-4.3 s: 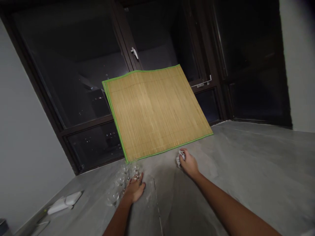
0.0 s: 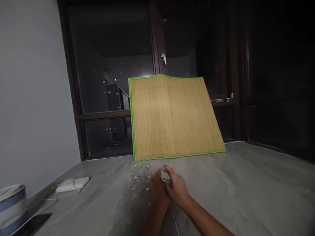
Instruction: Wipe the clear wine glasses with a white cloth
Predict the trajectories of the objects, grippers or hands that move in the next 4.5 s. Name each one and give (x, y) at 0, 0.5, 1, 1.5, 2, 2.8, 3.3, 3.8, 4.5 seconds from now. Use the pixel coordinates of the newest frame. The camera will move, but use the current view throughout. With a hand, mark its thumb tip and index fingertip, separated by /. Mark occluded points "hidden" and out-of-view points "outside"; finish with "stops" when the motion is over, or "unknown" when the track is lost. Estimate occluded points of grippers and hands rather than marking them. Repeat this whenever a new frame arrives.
white cloth: (166, 176) (176, 167) (177, 169) (173, 173) (170, 176) (176, 171) (169, 175) (170, 176) (184, 171)
clear wine glass: (165, 173) (167, 175) (168, 175) (167, 175) (166, 177) (169, 175) (164, 175) (168, 175) (178, 170)
right hand: (170, 182)/(164, 166) (177, 169)/(180, 157) (178, 168)/(180, 156) (170, 172)/(172, 160) (168, 177)/(169, 161) (176, 166)/(179, 160) (167, 177)/(170, 164) (166, 183)/(167, 169) (186, 173)/(190, 162)

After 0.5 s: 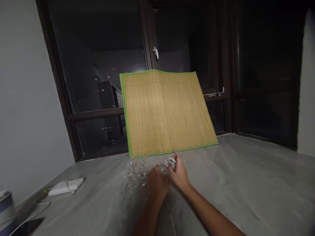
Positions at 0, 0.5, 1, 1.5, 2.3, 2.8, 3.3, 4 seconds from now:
white cloth: (170, 162) (170, 163) (167, 167) (164, 171) (170, 165) (163, 169) (164, 171) (178, 165)
clear wine glass: (161, 170) (162, 170) (161, 170) (160, 172) (163, 170) (158, 170) (162, 170) (172, 164)
left hand: (163, 176)/(159, 166) (164, 176)/(160, 165) (160, 172)/(158, 166) (160, 174)/(158, 168) (163, 177)/(162, 167) (161, 167)/(160, 163) (162, 165)/(164, 164) (149, 166)/(141, 160)
right hand: (171, 164)/(173, 152) (172, 162)/(174, 151) (164, 167)/(166, 155) (162, 172)/(163, 157) (169, 161)/(172, 155) (162, 172)/(164, 159) (160, 177)/(162, 165) (180, 167)/(183, 156)

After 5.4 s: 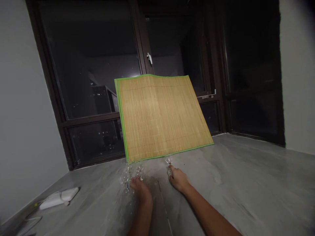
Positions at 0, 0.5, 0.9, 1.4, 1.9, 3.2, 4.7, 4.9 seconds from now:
white cloth: (170, 172) (162, 173) (161, 174) (169, 168) (166, 172) (164, 188) (166, 171) (173, 164)
clear wine glass: (138, 178) (150, 170) (155, 173) (159, 175) (160, 175) (159, 181) (154, 176) (154, 174)
left hand: (136, 178)/(136, 173) (148, 172)/(145, 168) (152, 171)/(152, 166) (159, 174)/(156, 169) (158, 174)/(157, 170) (150, 169)/(158, 180) (149, 166)/(155, 168) (152, 167)/(157, 168)
right hand: (172, 176)/(170, 167) (161, 178)/(160, 163) (160, 176)/(159, 163) (168, 168)/(169, 159) (168, 169)/(164, 162) (164, 187)/(156, 170) (168, 176)/(168, 162) (170, 166)/(175, 156)

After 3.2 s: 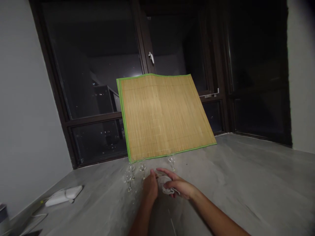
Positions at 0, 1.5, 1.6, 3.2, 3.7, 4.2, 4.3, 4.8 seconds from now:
white cloth: (167, 187) (169, 171) (175, 164) (170, 179) (171, 178) (162, 176) (162, 176) (165, 171)
clear wine glass: (161, 181) (156, 175) (157, 173) (175, 166) stops
clear wine glass: (128, 180) (128, 180) (128, 180) hidden (128, 179) (154, 170) (154, 170) (158, 173)
left hand: (152, 169)/(160, 179) (151, 166)/(157, 167) (155, 166)/(159, 168) unknown
right hand: (166, 187)/(158, 170) (170, 175)/(170, 162) (173, 166)/(178, 156) (176, 186)/(169, 167) (175, 185)/(169, 166) (166, 184)/(161, 163) (166, 184)/(160, 164) (170, 178)/(166, 160)

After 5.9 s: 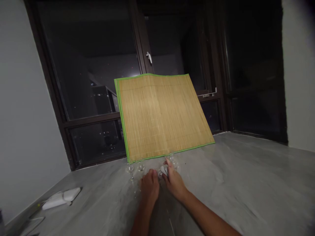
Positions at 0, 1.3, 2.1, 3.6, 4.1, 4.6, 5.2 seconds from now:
white cloth: (164, 170) (162, 174) (161, 176) (159, 187) (157, 185) (158, 183) (159, 182)
clear wine glass: (158, 174) (157, 175) (158, 174) (153, 173) (157, 168) (160, 166) (161, 163)
left hand: (153, 171)/(157, 177) (155, 171)/(155, 176) (156, 172)/(159, 179) (138, 174)/(136, 172) (145, 172)/(141, 169) stops
right hand: (165, 175)/(164, 159) (162, 172)/(160, 163) (159, 183)/(157, 167) (160, 184)/(154, 170) (163, 186)/(156, 175) (165, 183)/(159, 172) (166, 183)/(160, 167)

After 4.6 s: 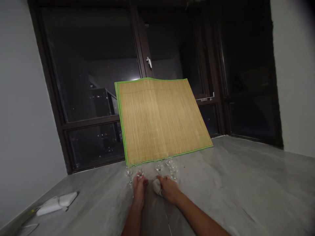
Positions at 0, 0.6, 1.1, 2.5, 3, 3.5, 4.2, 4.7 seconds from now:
white cloth: (157, 187) (158, 186) (157, 186) (162, 201) (159, 197) (161, 180) (170, 169) (166, 173)
clear wine glass: (140, 175) (140, 175) (140, 175) hidden hidden (149, 172) (159, 178) (156, 177)
right hand: (164, 187)/(157, 176) (165, 186)/(159, 171) (154, 194)/(155, 173) (160, 216)/(158, 167) (154, 209)/(158, 166) (162, 176)/(162, 162) (170, 167)/(171, 157) (168, 169)/(170, 157)

